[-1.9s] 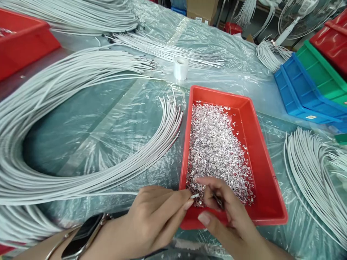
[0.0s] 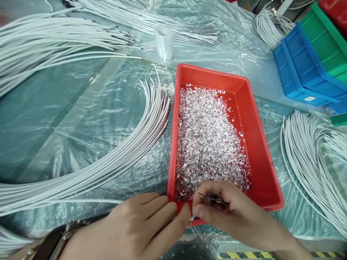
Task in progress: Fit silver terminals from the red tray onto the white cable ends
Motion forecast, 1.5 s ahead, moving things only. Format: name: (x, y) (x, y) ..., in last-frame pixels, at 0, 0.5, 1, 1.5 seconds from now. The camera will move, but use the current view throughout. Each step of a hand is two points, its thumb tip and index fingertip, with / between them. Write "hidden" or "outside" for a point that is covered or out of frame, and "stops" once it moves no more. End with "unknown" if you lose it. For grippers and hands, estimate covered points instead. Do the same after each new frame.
single white cable: (100, 201) (96, 202) (82, 211) (80, 213)
small black snips: (215, 202) (224, 196) (220, 216) (213, 219)
left hand: (175, 224)/(190, 214) (176, 203)/(182, 210) (180, 198)/(171, 221) (180, 199)/(177, 222)
right hand: (192, 208)/(196, 217) (199, 193)/(195, 197) (191, 199)/(189, 198) (191, 199)/(185, 209)

